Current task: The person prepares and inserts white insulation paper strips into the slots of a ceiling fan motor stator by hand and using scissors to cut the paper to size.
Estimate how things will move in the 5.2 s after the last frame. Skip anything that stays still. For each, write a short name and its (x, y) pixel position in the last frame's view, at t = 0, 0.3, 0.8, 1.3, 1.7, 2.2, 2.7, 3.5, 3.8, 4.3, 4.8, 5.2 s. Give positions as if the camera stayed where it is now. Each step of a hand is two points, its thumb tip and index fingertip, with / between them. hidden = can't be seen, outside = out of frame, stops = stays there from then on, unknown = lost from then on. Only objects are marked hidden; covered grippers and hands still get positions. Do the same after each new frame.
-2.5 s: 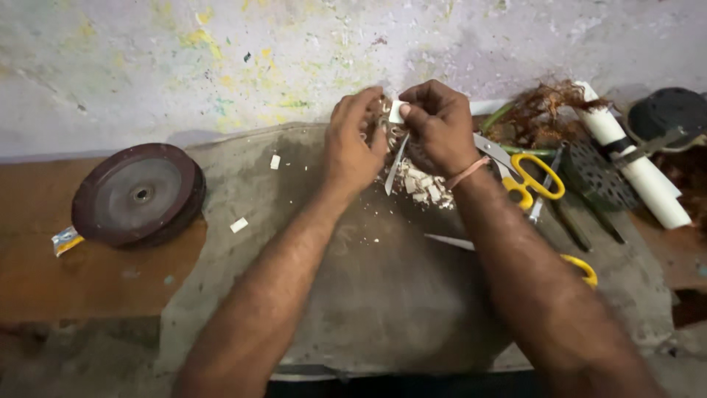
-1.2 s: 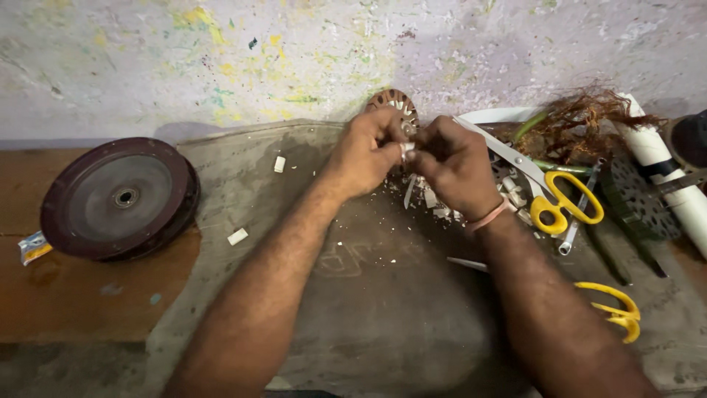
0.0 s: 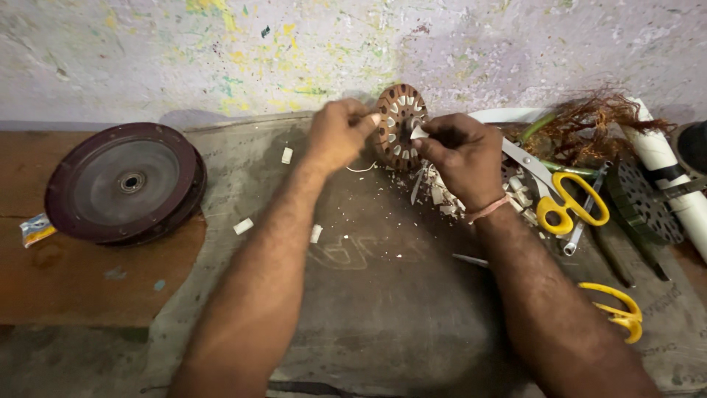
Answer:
round slotted fan stator: (400, 127) (404, 128) (419, 126) (423, 129) stops
left hand: (374, 116)/(368, 111) (386, 122)/(382, 115) (414, 146)/(409, 123) (417, 153)/(415, 124) (417, 152)/(417, 124) (417, 151)/(417, 122) (413, 146)/(417, 119) (415, 144)/(418, 118) (415, 143)/(416, 114) (413, 145)/(420, 124) (414, 143)/(418, 118) (414, 144)/(416, 116)
right hand: (421, 141)/(425, 130) (421, 139)/(425, 128) (425, 136)/(429, 129) (433, 135)/(435, 134) (428, 142)/(431, 138) (429, 139)/(438, 134) (431, 138)/(430, 133) (432, 143)/(433, 133) (431, 142)/(430, 131) (429, 137)/(433, 135) (435, 139)/(445, 130) (431, 140)/(438, 132)

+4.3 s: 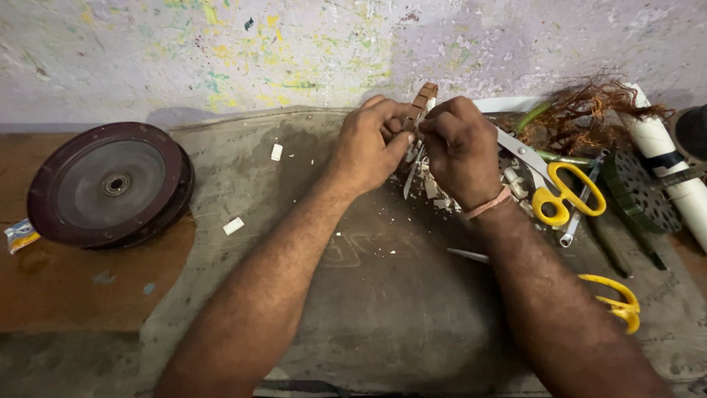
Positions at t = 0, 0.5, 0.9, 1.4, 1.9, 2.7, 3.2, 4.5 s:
round slotted fan stator: (418, 118) (418, 119) (419, 119) (419, 119) (421, 121) (426, 127) stops
small white insulation paper piece: (419, 125) (421, 123) (421, 125) (420, 129) (424, 130) (430, 131) stops
left hand: (407, 138)/(414, 115) (407, 135)/(411, 109) (408, 136)/(409, 108) (408, 138)/(412, 111) (412, 140)/(416, 114) (418, 145)/(414, 112) (424, 149)/(418, 123) (428, 143)/(421, 132)
right hand: (423, 129)/(427, 127) (429, 132)/(439, 122) (425, 132)/(432, 123) (422, 129)/(430, 124) (429, 132)/(433, 128) (436, 136)/(437, 98) (438, 140)/(438, 99) (438, 134)/(443, 95)

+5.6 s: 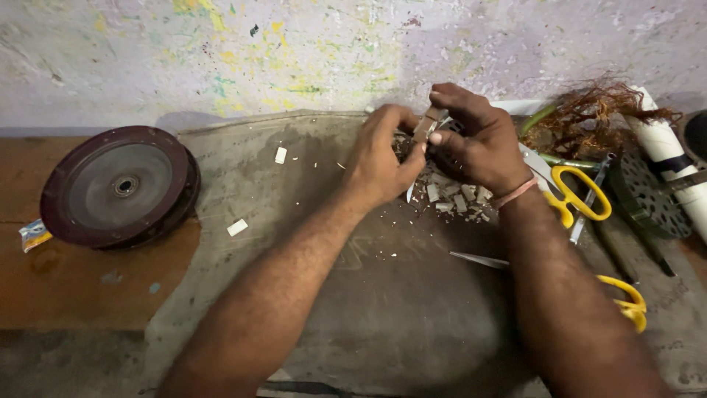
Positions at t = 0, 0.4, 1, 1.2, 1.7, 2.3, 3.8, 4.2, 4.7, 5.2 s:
round slotted fan stator: (425, 130) (419, 130) (418, 127) (418, 126) (420, 126) (415, 124) (415, 128) (411, 122) (409, 121) (403, 123)
left hand: (417, 147)/(413, 125) (424, 138)/(407, 129) (423, 129)/(411, 130) (421, 135)/(405, 126) (419, 137)/(403, 135) (413, 140)/(397, 116) (399, 127)/(392, 113) (398, 124)/(391, 110) (395, 124)/(391, 111) (378, 117)/(369, 112)
right hand: (433, 139)/(436, 99) (432, 138)/(427, 96) (432, 136)/(421, 100) (439, 131)/(427, 97) (443, 135)/(428, 98) (451, 133)/(428, 88) (435, 135)/(428, 111) (436, 133)/(414, 112) (427, 127)/(407, 110) (457, 115)/(473, 66)

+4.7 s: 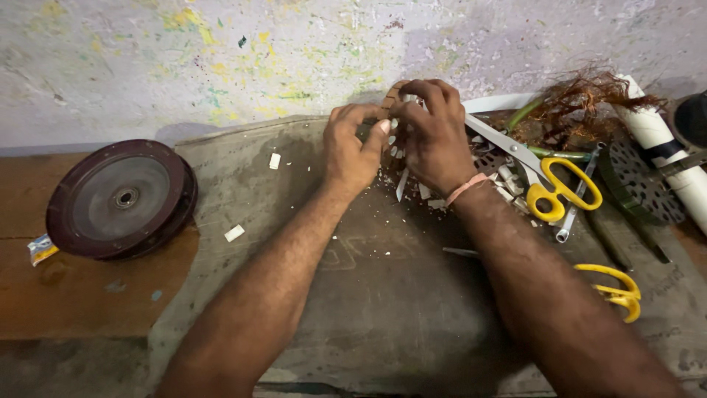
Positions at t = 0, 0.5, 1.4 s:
long white insulation paper strip: (473, 105) (473, 105) (462, 115)
left hand: (384, 126)/(379, 114) (368, 120)/(360, 116) (414, 186)/(408, 180)
right hand: (415, 127)/(394, 111) (442, 113)/(453, 65) (463, 116)/(480, 82)

